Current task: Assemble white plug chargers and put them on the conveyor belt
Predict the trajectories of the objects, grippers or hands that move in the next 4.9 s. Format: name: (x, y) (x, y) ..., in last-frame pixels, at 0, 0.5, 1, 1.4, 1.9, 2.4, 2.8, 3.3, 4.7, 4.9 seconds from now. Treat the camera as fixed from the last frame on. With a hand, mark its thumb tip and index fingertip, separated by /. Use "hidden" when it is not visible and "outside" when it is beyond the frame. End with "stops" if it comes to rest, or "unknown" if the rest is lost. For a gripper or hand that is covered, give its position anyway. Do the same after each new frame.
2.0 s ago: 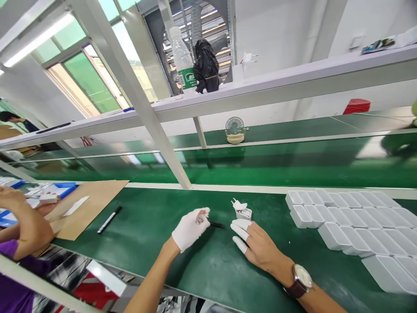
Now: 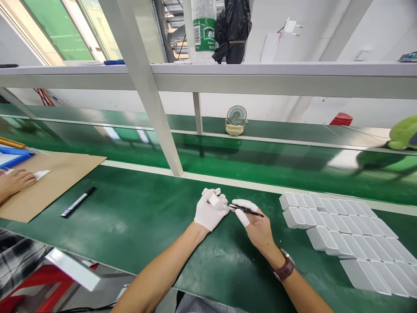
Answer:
black tweezers: (246, 210) (246, 216) (247, 214) (248, 215) (248, 217) (237, 221) (238, 221) (238, 222) (249, 218) (249, 218)
white plug charger: (214, 201) (217, 201) (220, 200) (217, 199) (217, 202) (220, 207) (221, 207) (220, 208) (214, 199) (214, 199)
left hand: (212, 190)/(216, 193) (212, 189)/(220, 195) (211, 189)/(220, 195) (208, 191)/(220, 196) (210, 190)/(222, 198) (218, 192)/(222, 200) (218, 192)/(223, 201) (218, 194)/(223, 202) (207, 189)/(216, 196) (208, 189)/(217, 197)
right hand: (238, 212)/(238, 204) (237, 224)/(238, 210) (239, 221)/(240, 209) (239, 221)/(240, 209) (239, 223)/(240, 211) (235, 226)/(231, 218) (235, 226)/(231, 218) (233, 227)/(229, 218) (238, 220)/(238, 210) (237, 221)/(237, 211)

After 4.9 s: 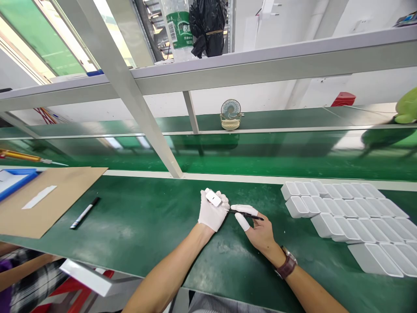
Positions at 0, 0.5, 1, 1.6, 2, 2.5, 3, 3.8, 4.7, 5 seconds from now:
black tweezers: (247, 214) (251, 214) (260, 207) (222, 212) (156, 191) (146, 197) stops
white plug charger: (213, 197) (220, 199) (234, 208) (233, 212) (231, 211) (230, 212) (231, 212) (232, 208) (228, 203) (228, 204)
left hand: (206, 188)/(215, 195) (214, 189)/(220, 194) (239, 216)/(228, 191) (220, 206)/(222, 204) (160, 193)/(162, 190) (144, 197)/(146, 196) (142, 202)/(145, 198) (206, 212)/(201, 191) (228, 208)/(229, 198) (229, 209)/(230, 198)
right hand: (237, 217)/(236, 207) (242, 216)/(241, 208) (251, 206)/(248, 198) (234, 224)/(236, 209) (237, 218)/(238, 201) (237, 217)/(238, 200) (237, 217)/(238, 199) (238, 213)/(239, 197) (238, 216)/(231, 208) (238, 215)/(230, 209)

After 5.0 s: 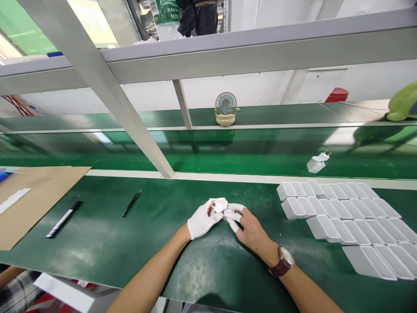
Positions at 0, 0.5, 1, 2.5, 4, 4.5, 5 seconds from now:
white plug charger: (222, 208) (230, 218) (225, 226) (197, 157) (52, 177) stops
left hand: (223, 214)/(225, 201) (231, 227)/(226, 195) (232, 225)/(227, 200) (195, 163)/(191, 158) (225, 208)/(231, 204) (223, 221)/(230, 207) (225, 214)/(229, 206)
right hand: (233, 219)/(225, 213) (236, 209)/(231, 203) (235, 210)/(228, 210) (230, 219)/(224, 210) (235, 203)/(229, 199) unknown

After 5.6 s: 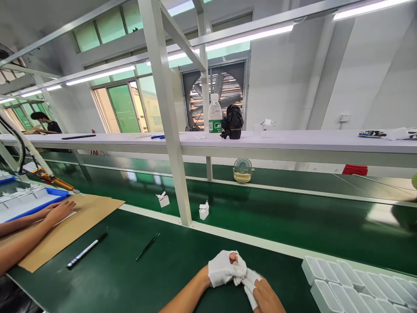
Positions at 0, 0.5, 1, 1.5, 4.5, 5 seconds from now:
white charger shell: (325, 297) (325, 297) (325, 297) (325, 297) (325, 276) (289, 270)
left hand: (246, 275)/(242, 272) (248, 273)/(245, 269) (241, 247)/(250, 253) (226, 233)/(224, 237) (332, 288)/(323, 291) unknown
right hand: (257, 298)/(248, 294) (257, 301)/(248, 297) (248, 296)/(245, 282) (249, 299)/(244, 281) unknown

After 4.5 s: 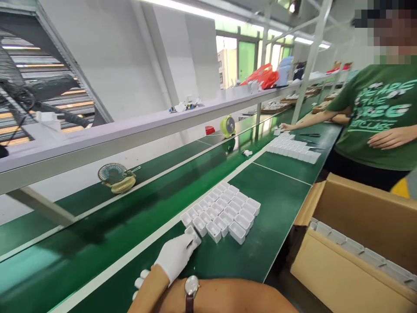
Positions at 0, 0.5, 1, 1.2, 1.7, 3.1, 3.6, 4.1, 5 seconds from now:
white charger shell: (193, 236) (171, 260) (144, 292) (131, 307) (133, 307) hidden hidden (120, 302) (120, 302)

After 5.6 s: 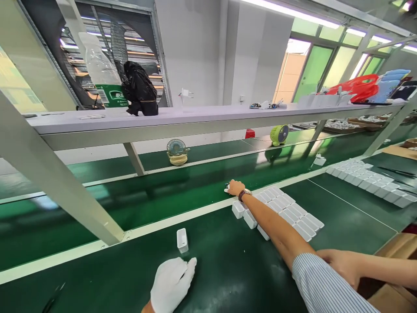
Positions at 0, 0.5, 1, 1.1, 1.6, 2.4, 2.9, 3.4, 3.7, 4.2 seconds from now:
white charger shell: (182, 240) (182, 240) (182, 240) (182, 240) (186, 243) (192, 258) stops
circuit board with white plug cap: (228, 187) (227, 202) (224, 250) (221, 250) (211, 244) (191, 253) (188, 258) (189, 256) (191, 252) (193, 249)
right hand: (227, 188)/(231, 186) (208, 211)/(209, 204) (220, 256)/(219, 246) (220, 258)/(218, 244) (218, 249)/(209, 231) (211, 261)/(202, 242) stops

